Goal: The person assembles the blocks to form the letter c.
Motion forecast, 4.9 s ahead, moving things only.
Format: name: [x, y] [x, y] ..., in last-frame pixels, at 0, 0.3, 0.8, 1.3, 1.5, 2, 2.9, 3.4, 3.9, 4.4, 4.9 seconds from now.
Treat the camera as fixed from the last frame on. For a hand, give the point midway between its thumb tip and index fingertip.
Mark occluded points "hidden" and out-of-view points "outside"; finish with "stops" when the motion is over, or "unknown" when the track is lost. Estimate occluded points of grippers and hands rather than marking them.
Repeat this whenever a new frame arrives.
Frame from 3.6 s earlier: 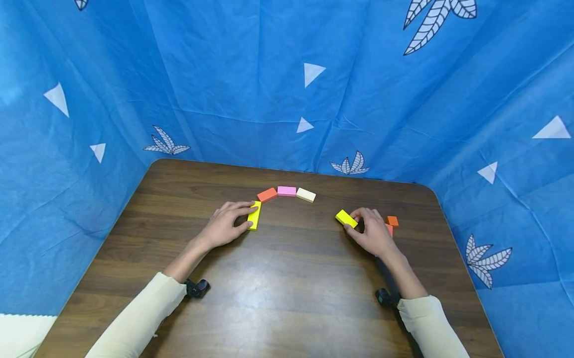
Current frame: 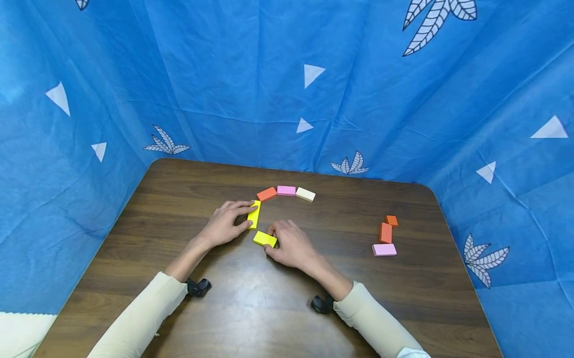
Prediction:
right hand: [266, 244] [261, 245] [256, 245] [254, 244] [254, 243] [262, 236] [354, 241] [391, 245] [399, 257] [396, 256] [389, 255]

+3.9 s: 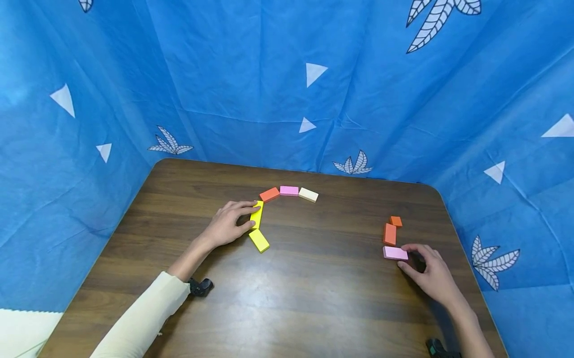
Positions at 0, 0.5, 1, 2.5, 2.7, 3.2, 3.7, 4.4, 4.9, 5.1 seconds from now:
pale pink block: [396, 254] [392, 254] [384, 252] [354, 252] [350, 250] [337, 252] [322, 252] [300, 250] [289, 252] [285, 253]
right hand: [403, 258] [400, 257] [393, 256] [361, 256] [357, 255] [343, 256] [326, 256] [305, 255] [294, 256] [290, 257]

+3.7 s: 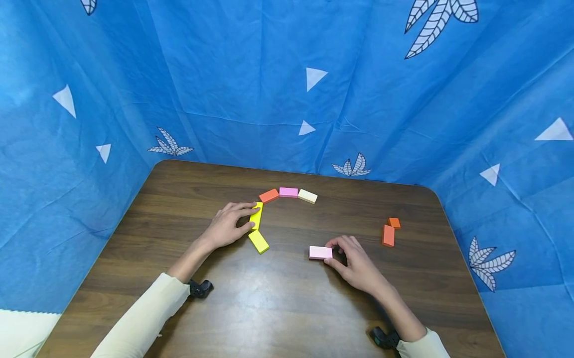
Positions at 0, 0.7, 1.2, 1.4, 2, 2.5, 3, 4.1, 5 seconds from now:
pale pink block: [321, 253] [300, 251] [289, 253] [285, 254] [280, 255] stops
right hand: [325, 257] [305, 256] [293, 257] [290, 258] [284, 259] [279, 264] [278, 264] [347, 241] [391, 235]

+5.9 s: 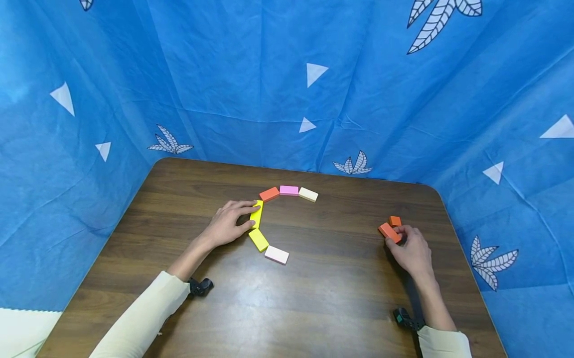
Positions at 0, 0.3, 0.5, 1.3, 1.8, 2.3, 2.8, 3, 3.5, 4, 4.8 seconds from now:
coral rectangular block: [389, 233] [390, 233] [389, 233] [380, 238] [374, 242] [372, 242] [362, 245] [359, 247] [348, 251] [336, 255] [316, 257]
right hand: [394, 238] [394, 237] [394, 236] [384, 240] [377, 243] [375, 244] [365, 248] [362, 249] [350, 253] [338, 257] [317, 261]

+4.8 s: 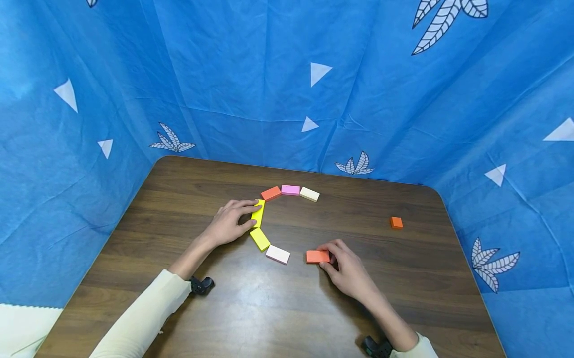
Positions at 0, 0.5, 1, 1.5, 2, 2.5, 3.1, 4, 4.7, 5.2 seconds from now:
coral rectangular block: [317, 257] [308, 258] [304, 257] stops
right hand: [318, 260] [308, 263] [303, 261] [302, 263] [302, 262] [322, 256] [380, 235] [400, 223] [401, 225] [392, 227]

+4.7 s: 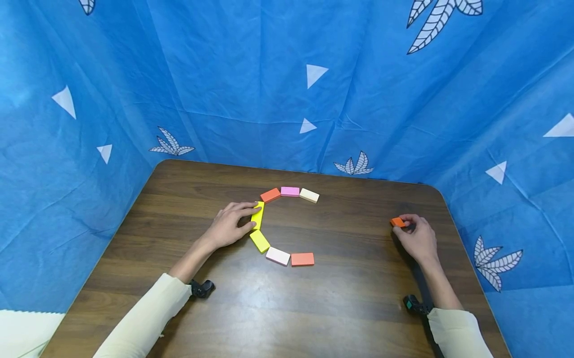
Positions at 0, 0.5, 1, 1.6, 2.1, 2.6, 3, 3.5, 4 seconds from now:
small orange square block: [397, 223] [387, 225] [376, 229] [364, 236] [352, 240] [338, 244] [329, 247] [321, 250] [320, 252]
right hand: [401, 224] [392, 227] [380, 231] [366, 237] [354, 243] [339, 248] [329, 250] [320, 253] [318, 256]

